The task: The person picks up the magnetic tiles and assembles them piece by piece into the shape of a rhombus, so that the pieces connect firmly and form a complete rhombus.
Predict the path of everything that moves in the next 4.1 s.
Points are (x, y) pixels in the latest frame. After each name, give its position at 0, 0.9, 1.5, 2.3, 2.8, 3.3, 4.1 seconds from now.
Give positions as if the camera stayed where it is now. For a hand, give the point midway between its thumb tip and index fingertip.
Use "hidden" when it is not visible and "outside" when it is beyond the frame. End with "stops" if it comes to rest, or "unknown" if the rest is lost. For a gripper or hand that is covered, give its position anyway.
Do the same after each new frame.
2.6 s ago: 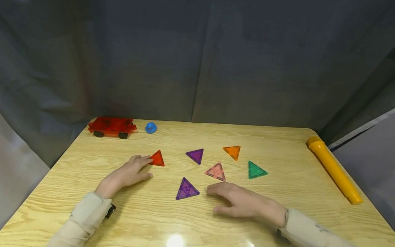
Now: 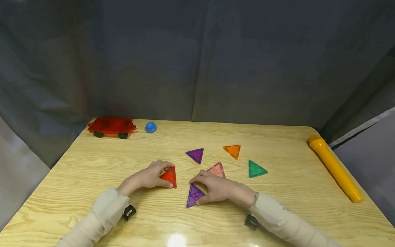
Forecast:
red triangular magnetic tile: (170, 177) (181, 189) (180, 190) (172, 193) stops
purple lattice-patterned triangular tile: (194, 196) (195, 188) (194, 190) (185, 196) (182, 198) stops
left hand: (180, 174) (193, 185) (191, 186) (182, 190) stops
right hand: (198, 191) (199, 184) (200, 186) (197, 192) (193, 194) (198, 174) (201, 174)

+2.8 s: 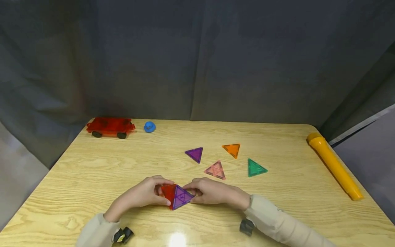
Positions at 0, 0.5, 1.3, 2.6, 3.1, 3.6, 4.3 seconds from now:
plain dark purple triangular tile: (196, 154) (196, 154) (194, 158) (189, 169) (187, 171) (190, 171) (192, 173)
right hand: (193, 193) (197, 174) (200, 173) (198, 167) (197, 168) (196, 168) (199, 170)

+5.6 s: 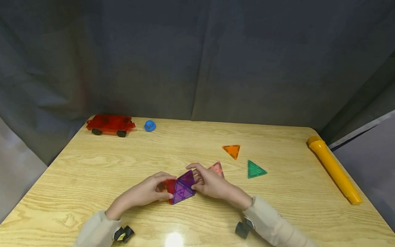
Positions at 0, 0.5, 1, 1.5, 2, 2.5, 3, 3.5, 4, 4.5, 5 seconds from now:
red triangular magnetic tile: (170, 188) (171, 188) (175, 187) (175, 187) (172, 189) (170, 185) (163, 180) (160, 174) stops
purple lattice-patterned triangular tile: (181, 193) (181, 192) (181, 194) (183, 195) (180, 193) (176, 188) (170, 183) (167, 178) stops
plain dark purple triangular tile: (188, 179) (184, 182) (184, 184) (183, 185) (180, 184) (177, 180) (170, 174) (167, 169) stops
pink triangular magnetic tile: (217, 169) (217, 169) (217, 169) (217, 169) (217, 169) (217, 169) (217, 169) (215, 171) (212, 174) (207, 184) (207, 186)
left hand: (181, 184) (183, 183) (186, 183) (187, 185) (186, 184) (183, 180) (177, 174) (173, 170) stops
right hand: (195, 177) (190, 179) (189, 181) (189, 181) (189, 180) (205, 174) (220, 172) (225, 174) (223, 180) (218, 189) (219, 189)

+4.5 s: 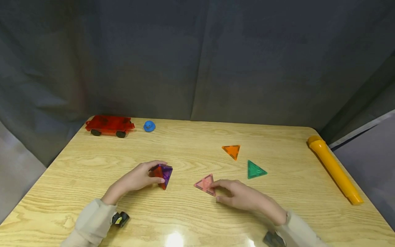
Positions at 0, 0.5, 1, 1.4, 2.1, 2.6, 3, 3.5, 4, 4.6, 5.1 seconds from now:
green triangular magnetic tile: (255, 170) (255, 170) (255, 170) (255, 170) (252, 171) (243, 181) (241, 185) (242, 185) (241, 184) (240, 187) (236, 188)
left hand: (173, 170) (173, 169) (191, 170) (207, 187) (208, 193) (207, 198) (208, 195) (210, 184) (214, 185) (216, 187) (219, 187)
right hand: (217, 190) (219, 190) (237, 183) (252, 178) (254, 178) (247, 185) (247, 185) (248, 180) (247, 181) (242, 186) (238, 188)

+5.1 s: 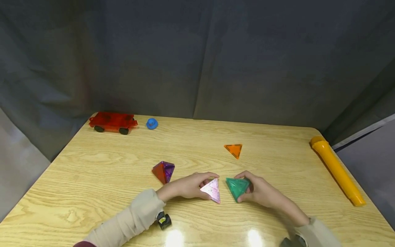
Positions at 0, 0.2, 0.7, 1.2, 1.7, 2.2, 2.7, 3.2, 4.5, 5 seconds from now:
green triangular magnetic tile: (238, 187) (235, 188) (228, 189) (226, 187) (225, 188) (222, 189) stops
orange triangular magnetic tile: (235, 150) (235, 150) (235, 150) (235, 150) (235, 150) (235, 150) (235, 150) (235, 150) (237, 158) (239, 166)
right hand: (240, 187) (239, 188) (232, 190) (231, 189) (231, 187) (229, 188) (228, 188) (233, 174) (242, 169) (245, 177)

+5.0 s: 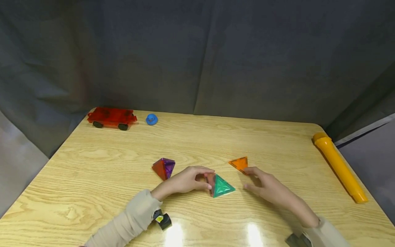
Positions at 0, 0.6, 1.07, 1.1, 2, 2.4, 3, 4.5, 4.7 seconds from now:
orange triangular magnetic tile: (240, 164) (241, 165) (242, 165) (242, 165) (240, 171) (234, 173) (231, 174) (227, 177) (226, 178)
right hand: (247, 175) (250, 162) (248, 163) (248, 164) (248, 169) (243, 172) (238, 173) (228, 176) (228, 177)

